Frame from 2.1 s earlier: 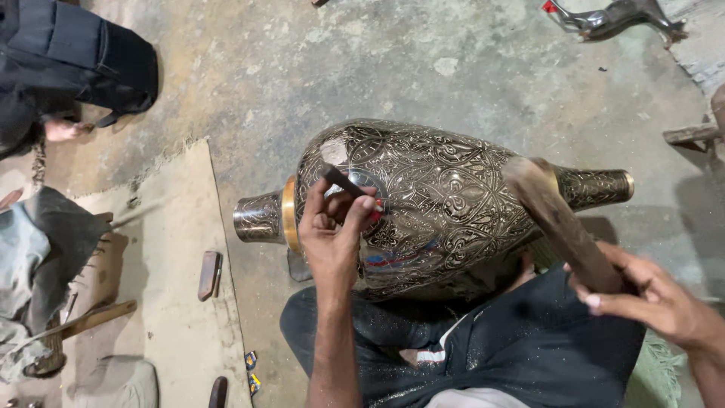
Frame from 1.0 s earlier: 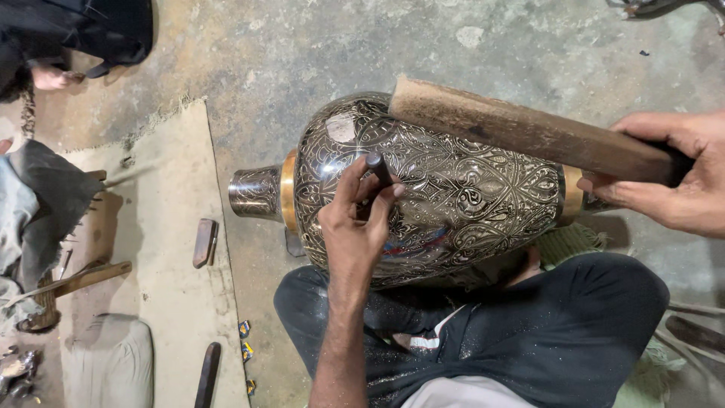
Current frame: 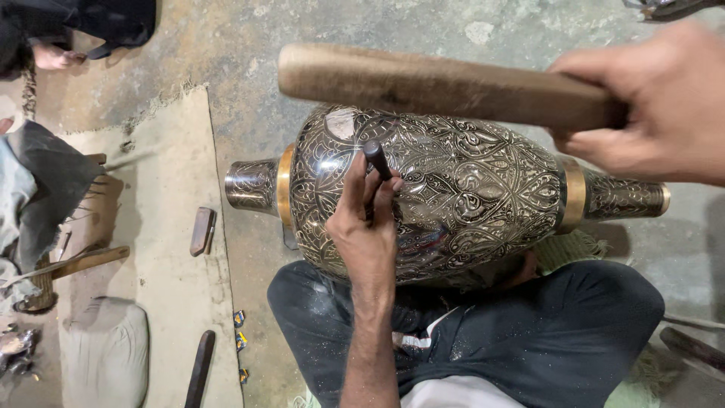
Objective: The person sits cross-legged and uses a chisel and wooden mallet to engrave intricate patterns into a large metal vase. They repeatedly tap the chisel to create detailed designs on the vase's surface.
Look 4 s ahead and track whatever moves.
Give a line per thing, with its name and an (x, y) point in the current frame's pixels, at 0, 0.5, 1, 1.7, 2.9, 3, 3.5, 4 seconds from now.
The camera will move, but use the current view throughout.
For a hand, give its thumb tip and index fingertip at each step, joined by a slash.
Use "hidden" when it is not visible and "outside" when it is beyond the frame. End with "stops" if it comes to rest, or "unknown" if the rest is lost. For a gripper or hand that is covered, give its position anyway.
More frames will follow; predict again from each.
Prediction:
dark metal chisel: (379, 163) (377, 168) (375, 174) (368, 188) (377, 211) (375, 213) (379, 217) (385, 208)
wooden stick mallet: (455, 88) (463, 118) (442, 130) (396, 148) (389, 181) (370, 187) (380, 191) (459, 153)
left hand: (385, 184)/(367, 150) (387, 182)/(370, 155) (389, 178)/(374, 168) (378, 186)/(357, 179) (382, 194)/(361, 188) (382, 196)/(367, 190) (385, 197)/(373, 194) (394, 195)/(367, 184)
right hand: (576, 143)/(558, 110) (569, 122)/(556, 84) (549, 128)/(543, 98) (512, 139)/(514, 106) (462, 138)/(492, 128) (459, 140)/(476, 129) (454, 141)/(481, 135) (471, 123)/(504, 127)

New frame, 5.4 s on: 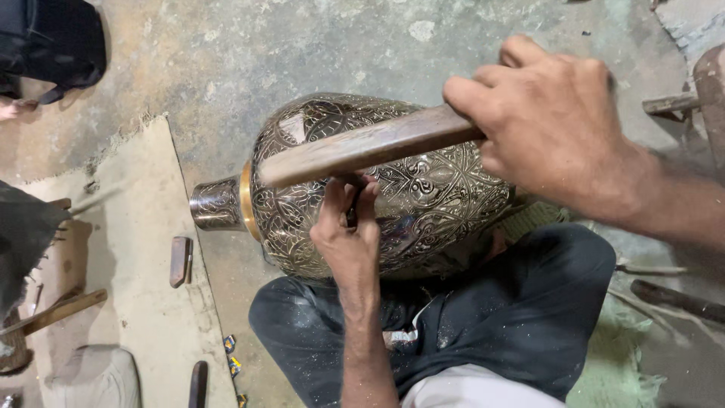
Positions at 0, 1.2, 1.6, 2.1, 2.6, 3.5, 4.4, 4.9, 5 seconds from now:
dark metal chisel: (355, 181) (373, 171) (375, 175) (358, 208) (356, 215) (359, 214) (362, 213) (367, 205) (364, 196)
wooden stick mallet: (413, 133) (421, 136) (436, 148) (371, 169) (396, 175) (404, 176) (367, 183) (420, 175) (377, 173)
left hand: (361, 188)/(357, 177) (377, 187)/(371, 166) (380, 191)/(375, 172) (371, 194)/(338, 185) (366, 199)/(343, 189) (369, 196)/(342, 184) (369, 198)/(353, 185) (372, 196)/(361, 185) (374, 196)/(361, 183)
right hand: (485, 120)/(472, 98) (522, 158)/(509, 133) (524, 173)/(512, 142) (486, 154)/(477, 139) (466, 139)/(477, 130) (470, 144)/(485, 143) (474, 167)/(467, 152) (486, 154)/(493, 154) (485, 165)/(480, 153)

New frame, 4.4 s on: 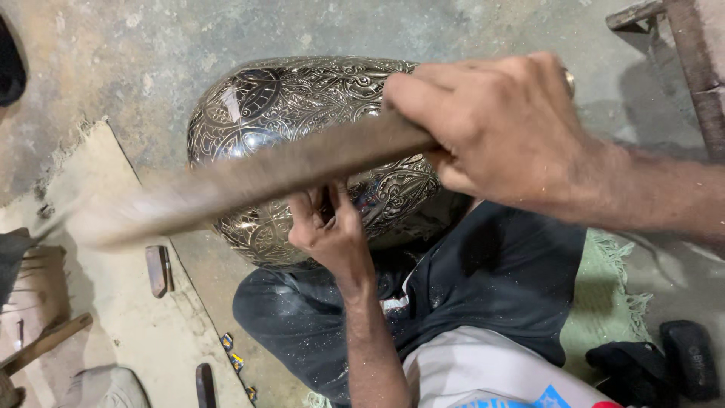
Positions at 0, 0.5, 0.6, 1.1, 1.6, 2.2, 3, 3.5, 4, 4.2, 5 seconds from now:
dark metal chisel: (324, 195) (327, 186) (321, 176) (331, 186) (329, 171) (333, 165) (224, 210) (264, 163) (264, 150) (260, 151) (260, 155)
wooden stick mallet: (306, 163) (371, 141) (316, 148) (371, 148) (316, 139) (318, 123) (475, 100) (515, 138) (367, 57) (338, 79) (294, 93)
left hand: (329, 177)/(307, 167) (331, 174)/(315, 165) (332, 174)/(314, 163) (338, 173)/(319, 159) (342, 175)/(330, 157) (349, 171)/(335, 162) (251, 200)/(227, 191) (277, 178)/(250, 151) (278, 175)/(242, 136) (276, 175)/(238, 138) (275, 172)/(239, 144)
right hand: (425, 120)/(412, 103) (440, 102)/(447, 100) (437, 115)/(428, 102) (444, 115)/(443, 105) (457, 134)/(433, 102) (462, 133)/(453, 101) (522, 150)/(530, 124) (509, 208)/(514, 183) (441, 113)/(424, 81) (444, 91)/(429, 58) (427, 70)/(399, 45)

